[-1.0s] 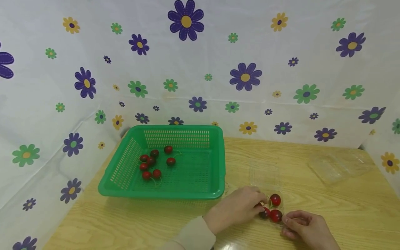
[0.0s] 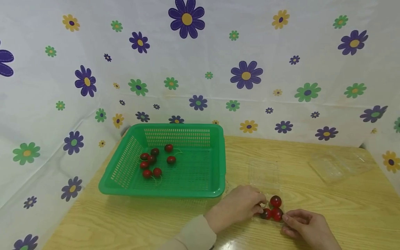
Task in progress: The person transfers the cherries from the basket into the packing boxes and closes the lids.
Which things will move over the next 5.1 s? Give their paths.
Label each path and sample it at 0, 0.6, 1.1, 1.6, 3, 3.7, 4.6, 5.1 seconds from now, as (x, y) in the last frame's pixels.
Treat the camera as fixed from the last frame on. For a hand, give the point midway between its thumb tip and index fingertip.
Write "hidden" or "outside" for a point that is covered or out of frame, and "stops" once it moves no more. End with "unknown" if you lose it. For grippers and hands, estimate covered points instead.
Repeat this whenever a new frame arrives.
left hand: (254, 203) (254, 202) (243, 191) (195, 165) (157, 154) (170, 146) (173, 159) (173, 156)

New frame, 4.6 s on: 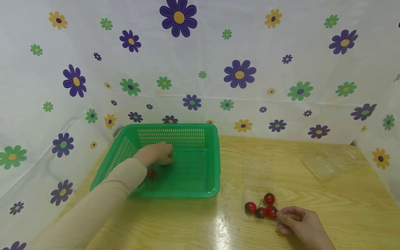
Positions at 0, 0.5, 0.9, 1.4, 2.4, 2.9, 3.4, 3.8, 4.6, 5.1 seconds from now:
pair of red cherries: (168, 157) hidden hidden hidden (177, 159) (175, 159) (175, 159) (175, 158) (171, 157) (171, 160)
left hand: (167, 159) (167, 157) (166, 159) (167, 159) (173, 154) (172, 151) (172, 151) (170, 149) stops

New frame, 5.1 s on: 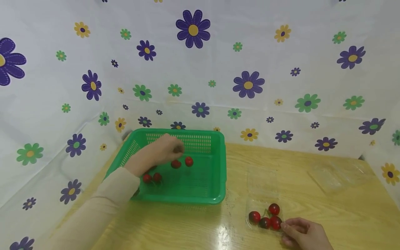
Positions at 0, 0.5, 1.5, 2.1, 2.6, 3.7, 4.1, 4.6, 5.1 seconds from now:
pair of red cherries: (182, 162) (187, 163) (200, 162) (204, 165) (210, 167) (220, 171) (223, 174) (226, 176) (233, 178)
left hand: (176, 154) (181, 154) (193, 156) (197, 158) (203, 159) (212, 163) (216, 166) (219, 168) (225, 170)

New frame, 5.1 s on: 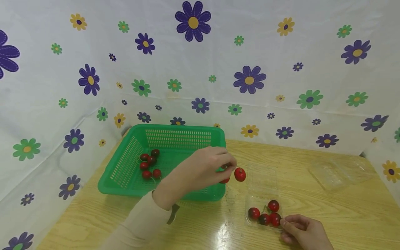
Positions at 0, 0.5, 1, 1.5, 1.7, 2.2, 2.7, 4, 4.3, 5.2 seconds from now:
pair of red cherries: (233, 176) (238, 180) (241, 184) (246, 190) (247, 192) (252, 197) (254, 196) (264, 200) (264, 200) (261, 201)
left hand: (225, 167) (230, 171) (233, 175) (238, 181) (239, 183) (243, 187) (244, 189) (256, 194) stops

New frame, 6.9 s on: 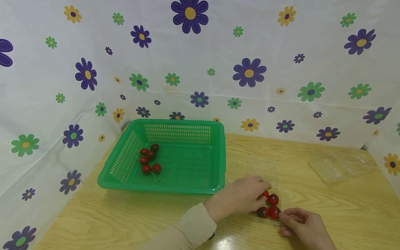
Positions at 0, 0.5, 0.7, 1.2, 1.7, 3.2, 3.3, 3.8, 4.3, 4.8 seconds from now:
left hand: (257, 190) (258, 197) (258, 201) (257, 205) (256, 196) (242, 200) stops
right hand: (270, 209) (270, 209) (270, 209) (270, 209) (270, 209) (284, 187) (283, 184) (277, 177) (273, 176) (272, 175)

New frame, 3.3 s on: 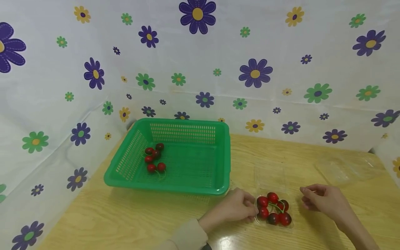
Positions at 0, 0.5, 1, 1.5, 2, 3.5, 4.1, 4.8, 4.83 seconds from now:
left hand: (247, 202) (247, 204) (248, 203) (249, 203) (249, 203) (248, 195) (245, 188) (248, 202) (248, 202)
right hand: (288, 186) (282, 178) (278, 178) (277, 177) (280, 177) (286, 176) (280, 195) (277, 205) (277, 205)

